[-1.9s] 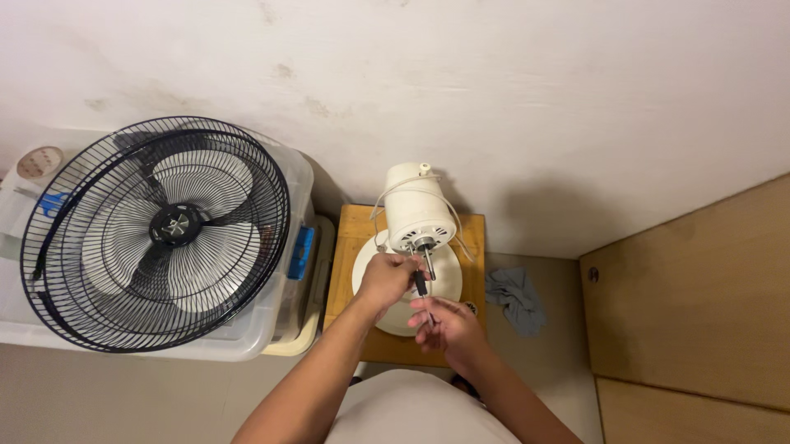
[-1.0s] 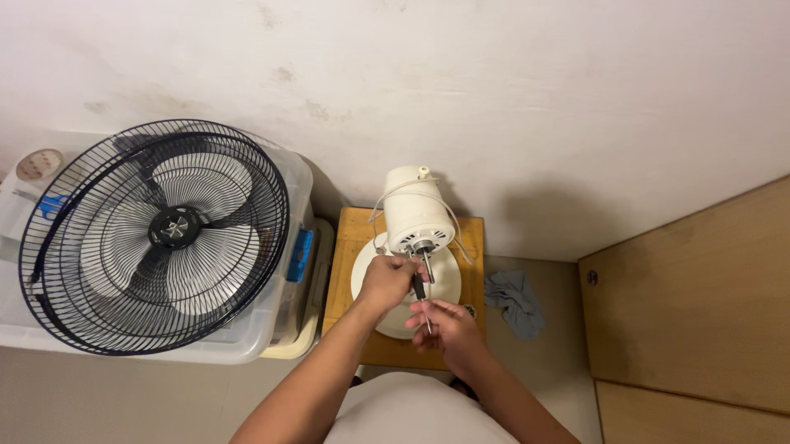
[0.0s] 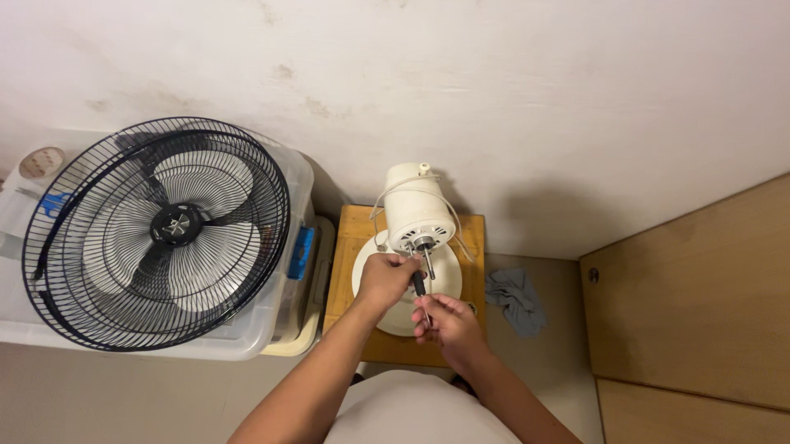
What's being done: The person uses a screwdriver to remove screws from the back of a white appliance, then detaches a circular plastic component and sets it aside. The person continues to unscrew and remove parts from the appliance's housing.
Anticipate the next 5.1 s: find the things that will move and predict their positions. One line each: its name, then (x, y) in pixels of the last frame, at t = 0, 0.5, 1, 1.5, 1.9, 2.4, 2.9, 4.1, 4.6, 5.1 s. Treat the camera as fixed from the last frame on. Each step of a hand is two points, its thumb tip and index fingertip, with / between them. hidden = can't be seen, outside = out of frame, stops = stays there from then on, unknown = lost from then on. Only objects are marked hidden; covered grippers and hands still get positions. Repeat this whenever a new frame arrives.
left hand: (418, 259)/(420, 275) (422, 263)/(421, 274) (417, 261)/(423, 271) (419, 261)/(420, 273) (419, 263)/(422, 275) (420, 260)/(423, 275) (418, 260)/(424, 273) (413, 256)/(424, 264) (412, 250)/(419, 258) (412, 253)/(417, 255)
right hand: (427, 300)/(417, 306) (430, 302)/(414, 307) (433, 291)/(411, 302) (424, 288)/(413, 293) (422, 285)/(410, 291) (424, 286)/(411, 291) (426, 286)/(411, 289) (424, 290)/(410, 291) (428, 287)/(414, 285) (428, 286)/(419, 284)

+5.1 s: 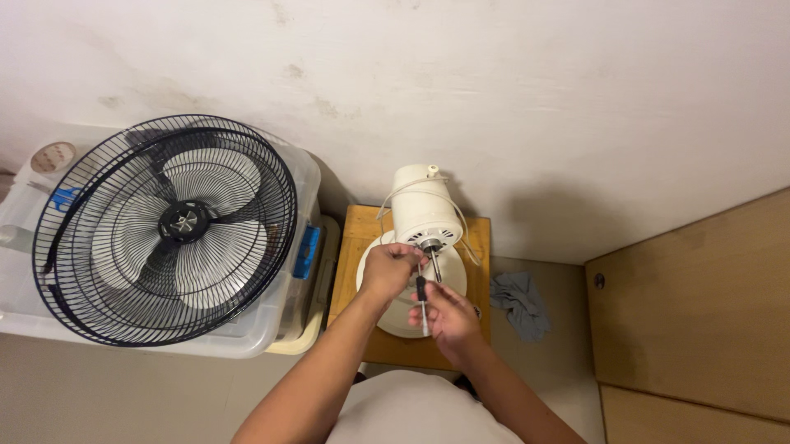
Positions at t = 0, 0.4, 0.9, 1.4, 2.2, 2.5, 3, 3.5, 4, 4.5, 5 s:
small screwdriver with black grip: (421, 291) (420, 288) (420, 288) (420, 288) (418, 289) (420, 287) (424, 285) (422, 286) (421, 285) (418, 297) (438, 320)
small metal screw: hidden hidden hidden hidden hidden hidden hidden hidden hidden (410, 266) (420, 279)
left hand: (417, 255)/(422, 258) (420, 256)/(423, 257) (422, 254)/(425, 262) (421, 254)/(427, 262) (420, 251)/(427, 259) (420, 249)/(429, 261) (425, 262)/(425, 272) (421, 257)/(426, 265) (419, 248)/(423, 255) (413, 249)/(419, 257) (412, 267)/(419, 278)
right hand: (432, 289)/(422, 286) (425, 295)/(415, 298) (424, 293)/(415, 297) (427, 292)/(416, 298) (429, 293)/(414, 294) (424, 292)/(421, 291) (423, 289)/(418, 288) (427, 289)/(418, 292) (423, 292)/(422, 287) (420, 305)/(416, 301) (439, 332)/(436, 326)

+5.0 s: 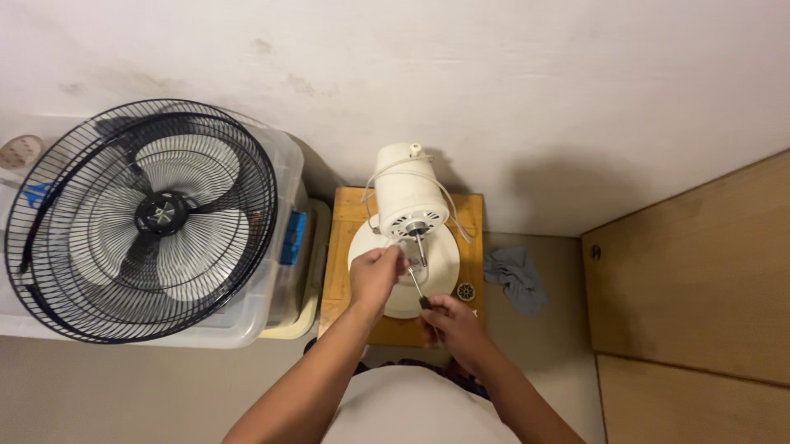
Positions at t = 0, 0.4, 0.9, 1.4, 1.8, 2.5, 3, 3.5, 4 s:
small screwdriver with black grip: (425, 302) (496, 309) (516, 321) (520, 325) (501, 327) (423, 321) (422, 321) (412, 328) (412, 328)
round white vented motor cover: (415, 221) (415, 221) (415, 221) (415, 221) (415, 221) (415, 221) (415, 221) (415, 221) (394, 230)
small metal screw: (405, 261) (441, 305) (460, 327) hidden hidden hidden hidden hidden hidden
left hand: (396, 249)/(404, 260) (444, 305)/(442, 314) (468, 325)/(456, 326) (466, 317)/(458, 321) (461, 324)/(454, 323) (366, 352)/(364, 352) (379, 341)/(374, 339) (371, 301)/(358, 289) (369, 232)/(351, 219)
right hand: (427, 313)/(424, 308) (482, 311)/(479, 315) (508, 324)/(501, 328) (513, 329)/(506, 333) (502, 339)/(498, 331) (430, 324)/(428, 315) (428, 327)/(430, 316) (425, 292)/(435, 279) (413, 230)/(424, 212)

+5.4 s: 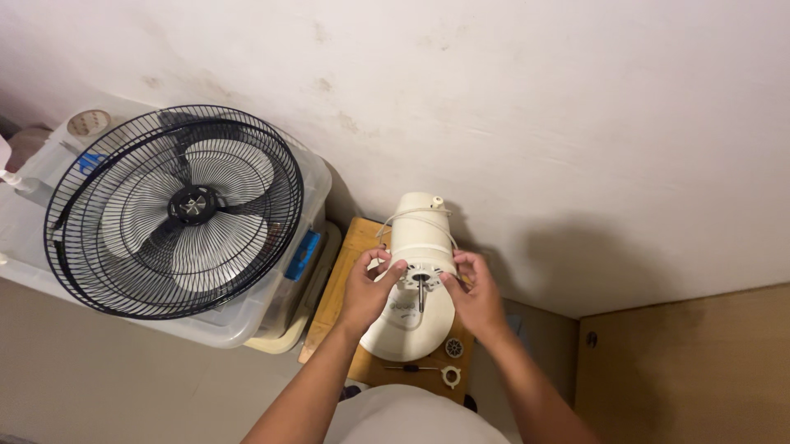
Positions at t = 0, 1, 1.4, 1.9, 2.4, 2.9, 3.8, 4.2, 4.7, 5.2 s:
round white vented motor cover: (422, 273) (427, 273) (427, 274) (426, 277) (428, 275) (432, 276) (400, 317) (350, 306) (315, 279) (233, 226)
left hand: (403, 266)/(391, 261) (440, 230)/(427, 238) (439, 229)/(427, 237) (423, 240)/(419, 241) (420, 248)/(418, 244) (420, 248)/(418, 245) (377, 309)/(381, 302) (317, 293)/(340, 304) (296, 290)/(307, 290) (223, 236)/(229, 236)
right hand: (442, 275)/(452, 263) (444, 288)/(455, 282) (443, 290)/(456, 283) (437, 298)/(445, 273) (434, 291)/(450, 285) (440, 288)/(448, 280) (426, 313)/(419, 302) (361, 338)/(358, 322) (342, 308)/(340, 289) (352, 285)/(353, 267)

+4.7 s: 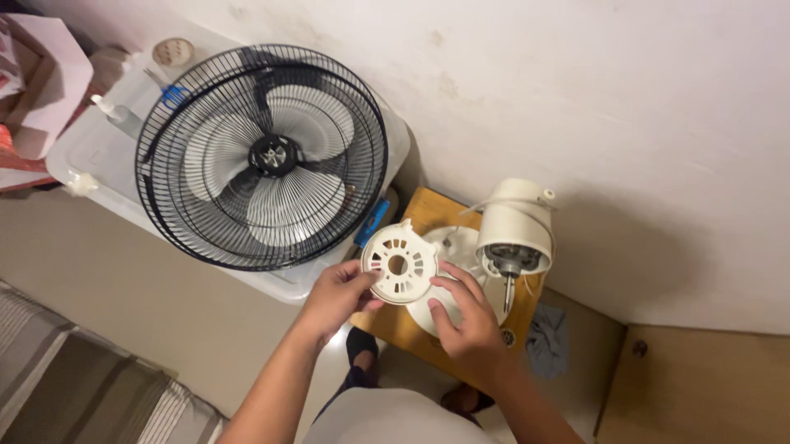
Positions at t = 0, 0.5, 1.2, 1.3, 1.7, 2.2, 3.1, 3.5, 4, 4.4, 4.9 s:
round white vented motor cover: (399, 264) (310, 189) (305, 199) stops
white power cord: (537, 220) (537, 220) (537, 220) (537, 220) (531, 220) (550, 211) (558, 213) (538, 301) stops
left hand: (376, 272)/(385, 272) (300, 200)/(303, 199) (428, 230)/(407, 197) (461, 243)/(435, 206) (540, 257)/(491, 196) (539, 253)/(492, 196) (547, 258)/(496, 200) (551, 247)/(512, 186) (550, 228)/(528, 179) (548, 219)/(533, 183) (549, 224)/(535, 181)
right hand: (433, 305)/(433, 283) (445, 281)/(447, 260) (536, 274)/(544, 257) (541, 269)/(550, 255) (534, 227)/(540, 214) (540, 211)/(541, 205) (556, 224)/(559, 218) (535, 197)/(549, 200) (526, 184)/(530, 206) (525, 191)/(534, 209) (526, 193)/(534, 216)

